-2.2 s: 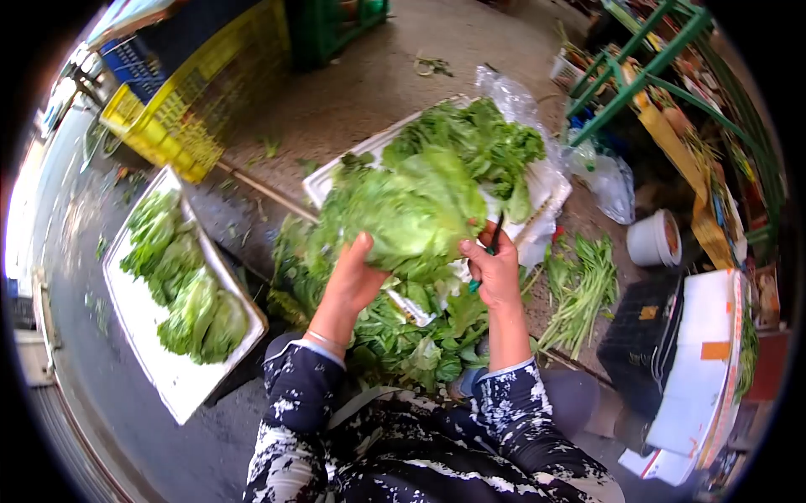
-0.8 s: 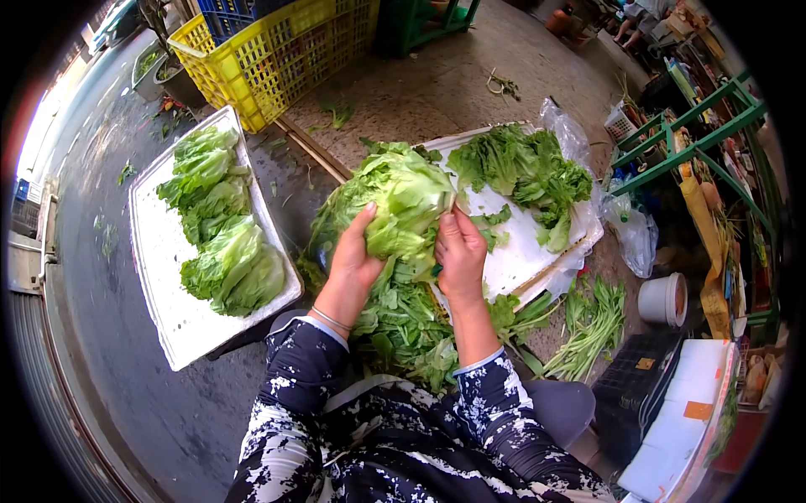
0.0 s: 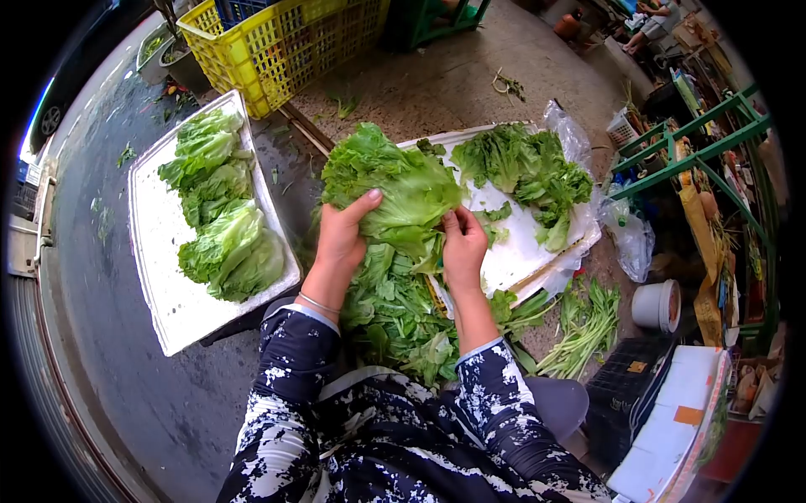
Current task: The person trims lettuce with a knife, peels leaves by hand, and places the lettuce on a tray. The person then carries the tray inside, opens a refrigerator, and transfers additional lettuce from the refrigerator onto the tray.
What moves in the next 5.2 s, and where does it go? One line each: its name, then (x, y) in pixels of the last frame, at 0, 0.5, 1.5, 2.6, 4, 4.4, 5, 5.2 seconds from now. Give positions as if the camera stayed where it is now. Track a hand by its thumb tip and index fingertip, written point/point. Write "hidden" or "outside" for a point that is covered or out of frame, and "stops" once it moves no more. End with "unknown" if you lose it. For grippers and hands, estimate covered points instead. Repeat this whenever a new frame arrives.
small knife with teal handle: (442, 257) (448, 236) (448, 232) (431, 246) (463, 235) (422, 289) (520, 202) (509, 182)
head of green lettuce: (390, 191) (391, 185) (388, 170) (344, 174) (352, 165) (204, 171) (214, 203) (214, 203)
loose lettuce leaves: hidden hidden hidden hidden (511, 179) (416, 229) (436, 198) (436, 198)
left hand: (376, 191)/(370, 172) (385, 201)/(368, 164) (362, 183)/(386, 177) (303, 190)/(366, 159) (331, 177)/(340, 164) (217, 234)/(223, 214) (376, 189)/(368, 178) (409, 197)/(403, 188)
right hand: (449, 211)/(446, 207) (449, 221)/(434, 215) (416, 223)/(425, 203) (394, 228)/(404, 219) (476, 202)/(474, 205) (413, 296)/(418, 299) (514, 203)/(517, 202) (502, 184)/(517, 178)

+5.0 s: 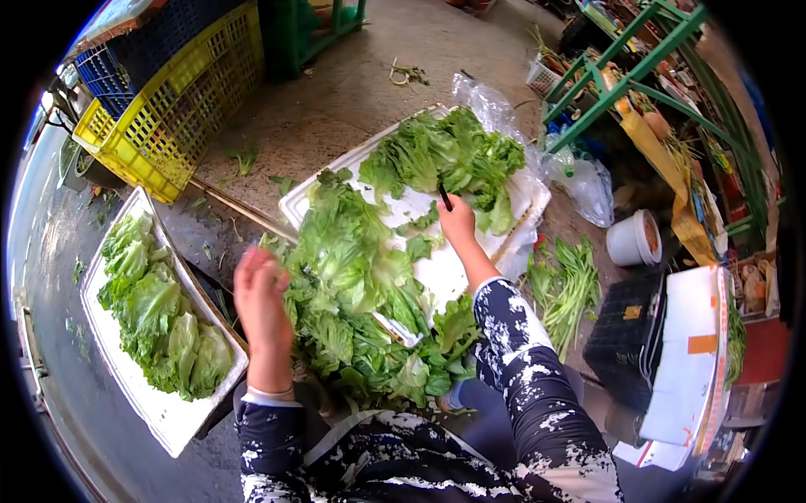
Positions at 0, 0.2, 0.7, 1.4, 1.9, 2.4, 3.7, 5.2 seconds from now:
small knife with teal handle: (446, 199) (429, 180) (391, 252) (297, 259) (325, 270) (329, 328) (384, 310) (147, 217)
white foam tray: (154, 324) (154, 324) (154, 324) (154, 324) (154, 324) (154, 324) (154, 324) (161, 349)
head of green lettuce: (413, 157) (407, 157) (318, 219) (264, 260) (254, 256) (255, 259) (318, 269) (147, 324)
left hand: (265, 265)/(259, 252) (308, 254)/(304, 242) (304, 247)/(303, 235) (248, 251)/(270, 241) (238, 266)/(239, 257) (242, 308)/(238, 260) (239, 373)/(232, 345) (231, 432)/(232, 423)
right hand: (438, 202)/(443, 199) (420, 185)/(436, 172) (372, 231)/(371, 242) (299, 268)/(304, 236) (328, 254)/(315, 254) (325, 273)/(287, 295) (366, 290)/(359, 286) (139, 228)/(147, 212)

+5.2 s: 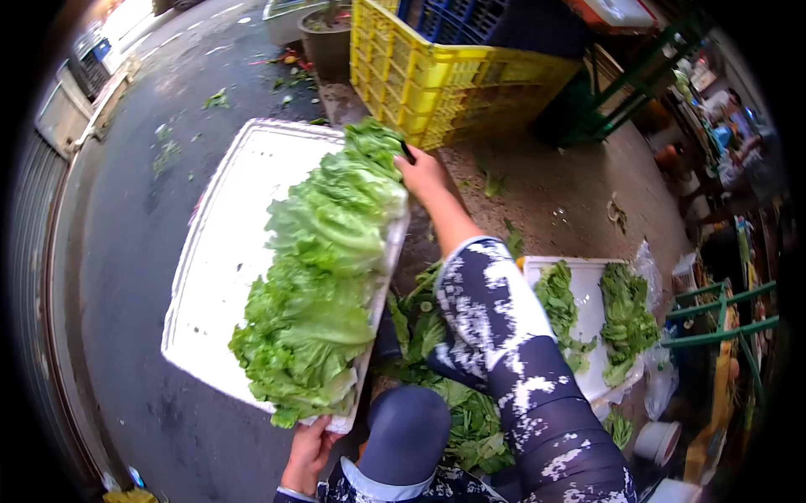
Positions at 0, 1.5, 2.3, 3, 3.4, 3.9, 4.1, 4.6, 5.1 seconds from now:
small knife with teal handle: (407, 153) (632, 344) (628, 431) (629, 452) (633, 450) (634, 456) (633, 462) (623, 475) (613, 487)
head of green lettuce: (625, 321) (633, 329) (627, 406) (593, 397) (603, 409) (608, 430) (607, 433) stops
left hand: (324, 415)/(325, 404) (564, 404)/(564, 388) (595, 419)/(591, 403) (611, 399)/(606, 394) (620, 409)/(620, 406) (607, 414)/(613, 412) (603, 415)/(610, 415) (613, 436)/(610, 425) (599, 427)/(601, 415)
right hand: (394, 155)/(406, 148) (631, 342)/(637, 353) (628, 422)/(622, 420) (636, 452)/(625, 440) (636, 461)/(641, 434) (633, 463)/(645, 442) (629, 466)/(644, 450) (618, 475)/(636, 465) (611, 481)/(625, 478)

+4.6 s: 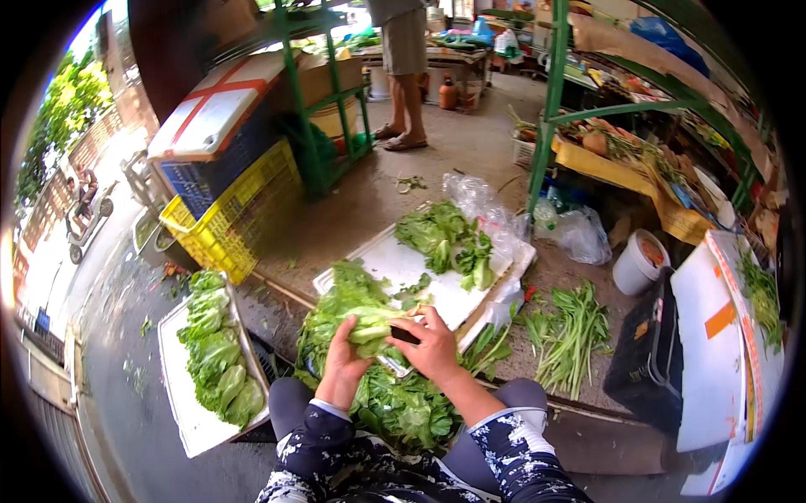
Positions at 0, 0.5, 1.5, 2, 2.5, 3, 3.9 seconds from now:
small knife with teal handle: (403, 334) (398, 350) (431, 317) (425, 318) (419, 320) (414, 321) (453, 261)
head of green lettuce: (371, 321) (370, 321) (377, 305) (380, 293) (365, 307) (217, 317) (203, 298)
left hand: (353, 317)/(366, 313) (337, 321)/(358, 313) (360, 317)/(369, 303) (368, 321)/(373, 313) (357, 315)/(366, 314) (218, 308)/(232, 306) (191, 295)/(186, 296)
right hand: (393, 338)/(398, 317) (393, 347)/(385, 333) (414, 304)/(412, 301) (411, 302)/(412, 290) (402, 319)/(400, 314) (402, 323)/(408, 328) (447, 262)/(454, 263)

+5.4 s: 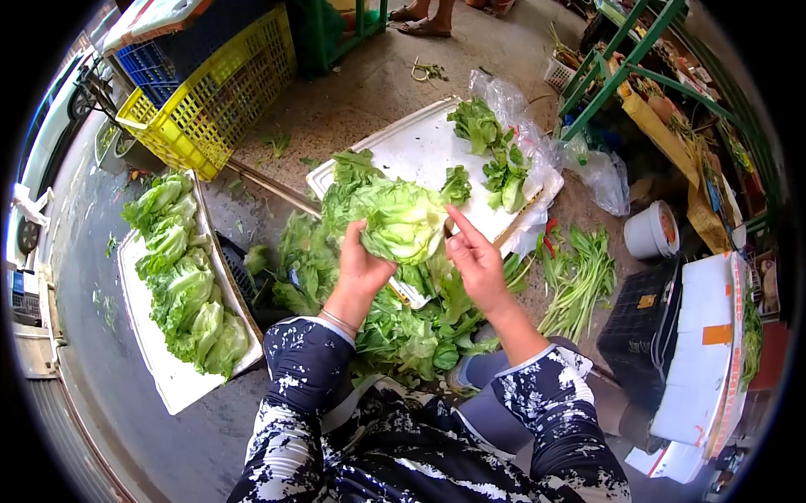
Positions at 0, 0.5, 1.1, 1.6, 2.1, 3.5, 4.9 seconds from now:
small knife with teal handle: (448, 235) (431, 225) (433, 225) (443, 227) (453, 229) (481, 228) (478, 245)
head of green lettuce: (401, 221) (399, 221) (400, 218) (406, 226) (395, 223) (415, 187) (394, 205)
left hand: (366, 217)/(393, 207) (366, 216)/(392, 205) (365, 216)/(389, 204) (369, 218)/(394, 213) (371, 220)/(393, 208) (380, 212)/(373, 202) (358, 197)/(387, 190)
right hand: (449, 243)/(450, 211) (430, 233)/(435, 198) (438, 230)/(435, 204) (447, 225)/(447, 200) (437, 240)/(447, 211) (462, 216)/(469, 210) (451, 250)/(453, 224)

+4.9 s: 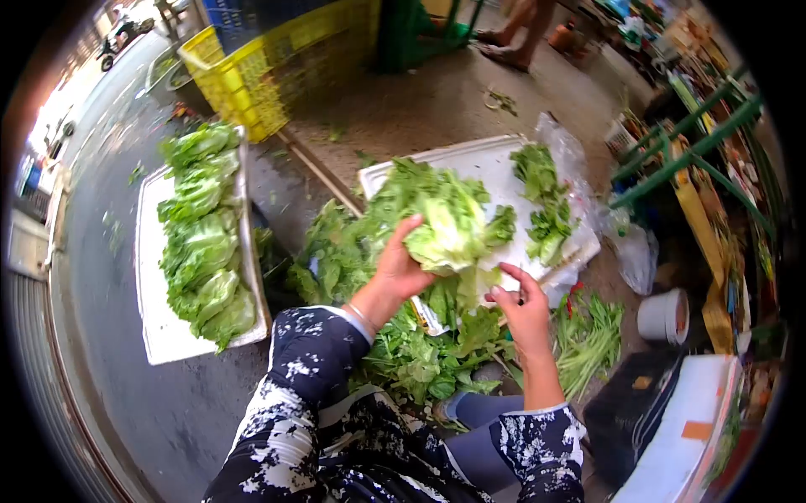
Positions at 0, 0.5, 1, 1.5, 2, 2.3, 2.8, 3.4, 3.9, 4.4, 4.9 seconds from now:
small knife with teal handle: (520, 297) (491, 293) (483, 289) (548, 236) (548, 187) (543, 184) (476, 187) (445, 216) (442, 247) (527, 226) (537, 249)
head of green lettuce: (443, 229) (410, 203) (201, 151) (197, 159) (187, 165) stops
small head of green lettuce: (534, 170) (534, 170) (534, 170) (534, 170) (533, 167) (529, 166) (426, 177) (411, 196) (410, 203) (396, 198) (393, 195)
left hand: (422, 216)/(449, 216) (374, 199)/(407, 196) (195, 169)/(184, 155) (207, 162)/(194, 159) (425, 257)/(419, 242) (428, 258)/(425, 250) (411, 199)/(410, 194) (396, 197)/(409, 201) (395, 199)/(403, 202) (382, 194)/(393, 196) (389, 195)/(398, 201)
right hand: (494, 294)/(502, 268) (472, 301)/(471, 293) (468, 295)/(469, 291) (541, 222)/(536, 222) (542, 183)/(547, 183) (529, 179)/(542, 181) (453, 190)/(459, 181) (442, 223)/(454, 203) (451, 217)/(451, 202) (535, 192)/(535, 193) (548, 189)/(551, 191)

